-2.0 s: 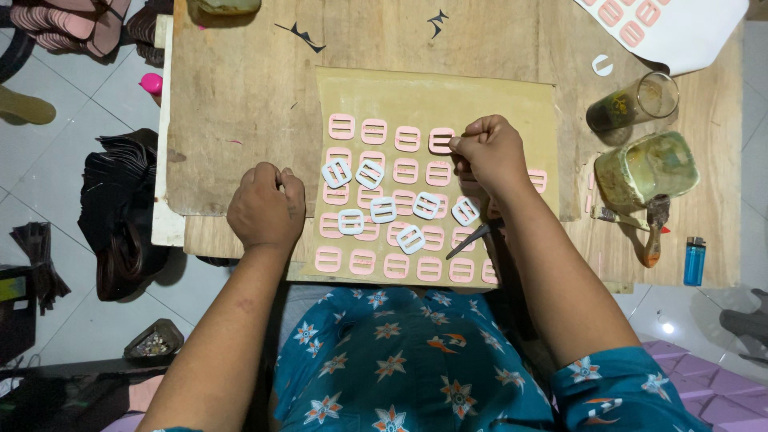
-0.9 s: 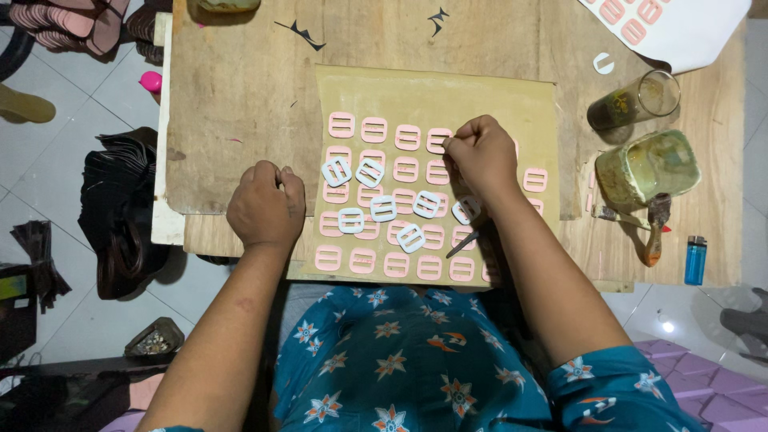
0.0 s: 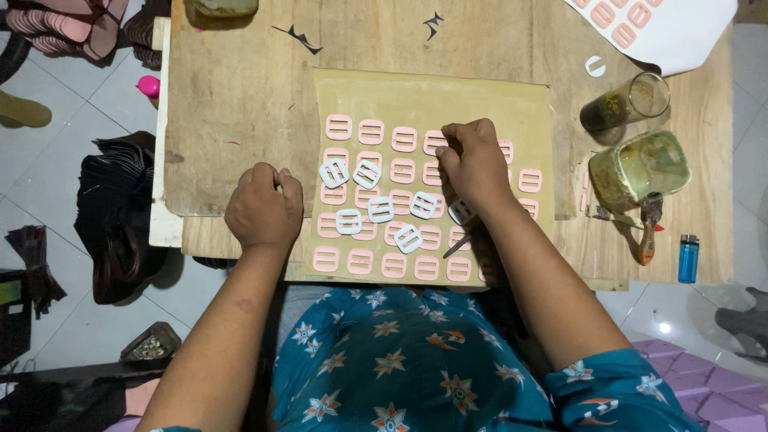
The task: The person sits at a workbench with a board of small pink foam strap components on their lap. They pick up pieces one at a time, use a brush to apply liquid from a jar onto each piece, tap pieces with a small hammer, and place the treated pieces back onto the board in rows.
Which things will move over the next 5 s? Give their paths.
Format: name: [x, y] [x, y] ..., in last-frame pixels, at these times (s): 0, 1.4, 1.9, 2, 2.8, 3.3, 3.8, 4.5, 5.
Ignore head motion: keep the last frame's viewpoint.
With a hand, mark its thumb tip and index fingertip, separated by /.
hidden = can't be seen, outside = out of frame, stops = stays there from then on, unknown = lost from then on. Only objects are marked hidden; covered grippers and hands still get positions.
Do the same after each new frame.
pink foam buckle piece with white back: [505, 150] [505, 150] [500, 150] [500, 150] [450, 205] [489, 216] [437, 257] [420, 258] [415, 252]
glue brush with orange handle: [649, 228] [649, 228] [649, 228] [649, 228] [649, 228] [649, 228] [649, 228] [693, 223] [673, 166]
left hand: [286, 168]/[276, 181] [283, 170]/[273, 182] [283, 169]/[273, 182] [283, 169]/[273, 182] [283, 171]/[273, 183] [278, 171]/[275, 174] [421, 258]/[429, 240] [396, 260]/[399, 240] [393, 262]/[396, 253]
right hand: [441, 147]/[446, 129] [426, 215]/[433, 210] [498, 154]/[512, 136] [499, 153]/[512, 138] [462, 192]/[459, 188] [502, 231]/[499, 222] [586, 232]/[568, 220] [673, 207]/[665, 200] [641, 165]/[666, 164]

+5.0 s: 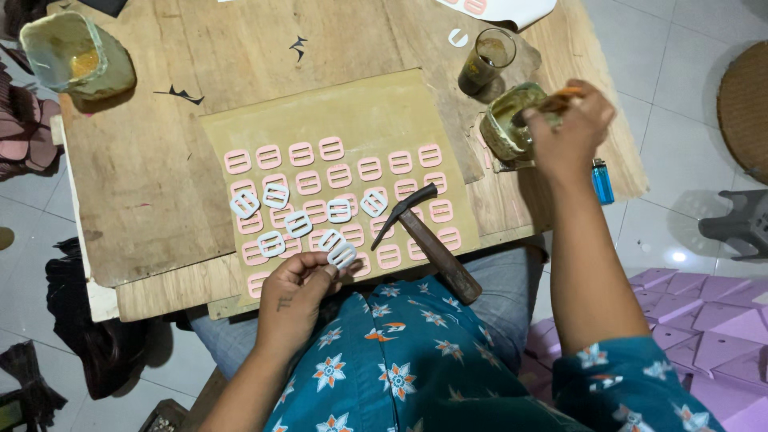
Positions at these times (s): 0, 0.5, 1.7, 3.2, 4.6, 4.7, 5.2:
pink foam buckle piece with white back: [342, 254] [360, 231] [353, 228] [354, 253] stops
pink foam buckle piece with white back: [298, 223] [298, 223] [298, 223] [298, 223] [375, 139] stops
glue brush with orange handle: [552, 104] [428, 238] [402, 258] [547, 157] stops
left hand: [330, 270]/[334, 261] [347, 240]/[353, 236] [338, 236]/[347, 235] [281, 247]/[276, 236] [204, 223]/[196, 227] stops
right hand: [530, 113]/[552, 104] [414, 245]/[410, 227] [385, 263]/[387, 244] [468, 189]/[467, 185] [377, 125]/[374, 123] [376, 125]/[373, 123] [371, 126]/[369, 127]

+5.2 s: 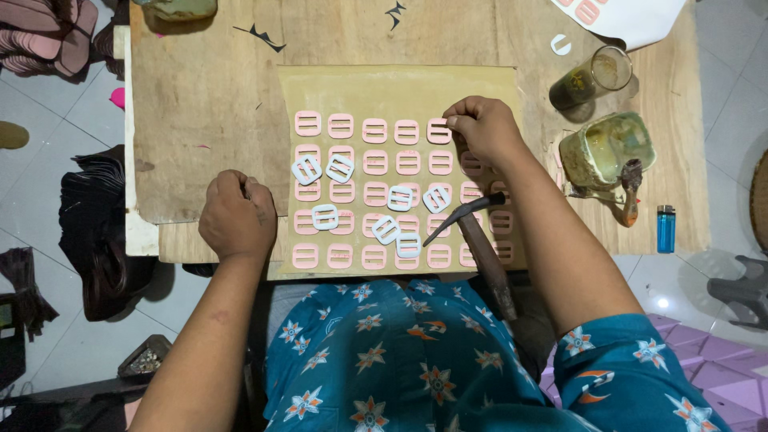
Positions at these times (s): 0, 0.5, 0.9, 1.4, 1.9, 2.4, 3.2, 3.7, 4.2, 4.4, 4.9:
pink foam buckle piece with white back: [325, 216] [325, 216] [325, 216] [325, 216] [325, 216] [392, 178] [473, 131] [469, 132] stops
right hand: [445, 115]/[441, 116] [449, 119]/[445, 119] [450, 119]/[448, 119] [443, 117]/[447, 113] [408, 159]/[411, 150] [322, 234]/[316, 221] [482, 119]/[477, 118] [478, 119]/[473, 119] [479, 120]/[476, 119] [478, 123]/[477, 123] [467, 126]/[471, 120]

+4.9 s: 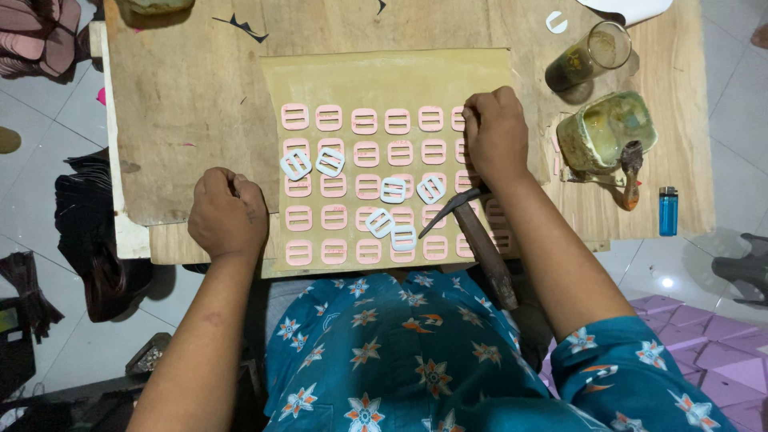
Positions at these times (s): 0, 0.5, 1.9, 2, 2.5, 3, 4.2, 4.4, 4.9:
pink foam buckle piece with white back: [403, 236] [403, 236] [403, 236] [403, 236] [403, 236] [403, 236] [421, 203] [476, 122] [406, 230]
pink foam buckle piece with white back: [392, 190] [390, 190] [495, 117] stops
pink foam buckle piece with white back: [380, 222] [380, 222] [380, 222] [380, 222] [380, 222] [380, 222] [440, 176] [501, 104] [421, 215]
left hand: [241, 176]/[231, 177] [240, 177]/[230, 178] [238, 180]/[230, 184] [237, 180]/[230, 183] [237, 180]/[227, 182] [239, 178]/[231, 182] [239, 178]/[230, 179] [240, 177]/[230, 178] [340, 217]/[329, 187]
right hand: [461, 110]/[464, 104] [396, 209]/[393, 194] [505, 106]/[501, 105] [504, 105]/[500, 105] [501, 102]/[498, 102] [503, 104]/[505, 104] [457, 166]/[453, 156] [505, 107]/[505, 89] [434, 214]/[424, 200]

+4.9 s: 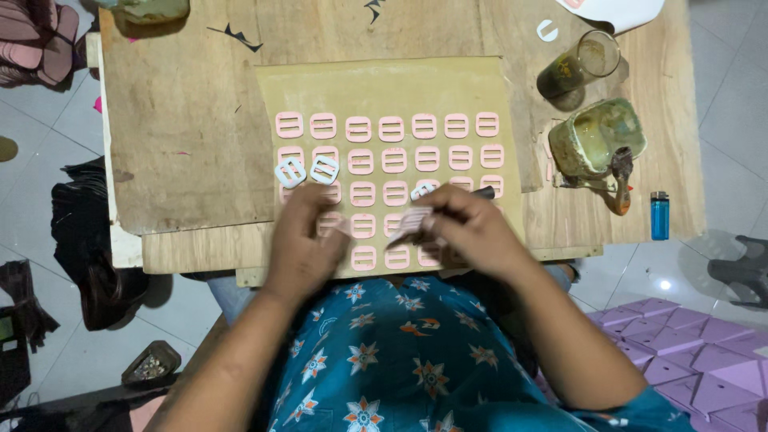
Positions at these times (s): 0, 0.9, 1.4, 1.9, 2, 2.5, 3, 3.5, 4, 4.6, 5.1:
pink foam buckle piece with white back: [402, 235] [332, 236] [331, 237] [331, 237] [332, 238] [332, 238] [329, 237] [395, 222] [440, 192] [461, 90] [459, 94]
pink foam buckle piece with white back: [416, 220] [494, 92] stops
left hand: [337, 222]/[325, 193] [350, 230]/[345, 217] [350, 231]/[345, 217] [350, 231]/[345, 218] [349, 231]/[345, 218] [349, 234]/[346, 219] [342, 236]/[333, 214] [386, 217]/[385, 196] [427, 208]/[423, 180] [451, 104]/[447, 80] [447, 107]/[444, 85]
right hand: [429, 219]/[420, 204] [503, 78]/[519, 65] [504, 80]/[519, 76] [503, 78]/[519, 72] [502, 79]/[519, 74] [508, 78]/[524, 77] [477, 120]/[490, 96] [408, 227]/[403, 219] [470, 202]/[466, 192] [521, 190]/[524, 187] [517, 193]/[522, 190]

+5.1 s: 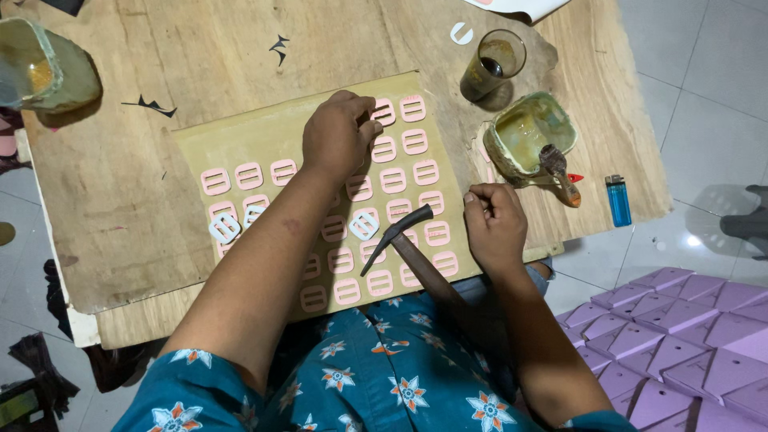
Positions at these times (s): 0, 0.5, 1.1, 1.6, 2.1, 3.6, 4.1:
pink foam buckle piece with white back: [224, 227] [224, 227] [224, 227] [224, 227] [224, 227] [360, 228] [389, 257]
left hand: [380, 125]/[374, 104] [381, 129]/[377, 108] [380, 129]/[375, 110] [379, 125]/[379, 109] [348, 204]/[348, 185] [360, 250]/[362, 233] [377, 290]/[377, 267]
right hand: [470, 196]/[475, 192] [471, 197]/[476, 192] [438, 179]/[441, 164] [378, 157]/[380, 113] [395, 156]/[404, 114] [407, 235]/[400, 210] [405, 248]/[398, 227]

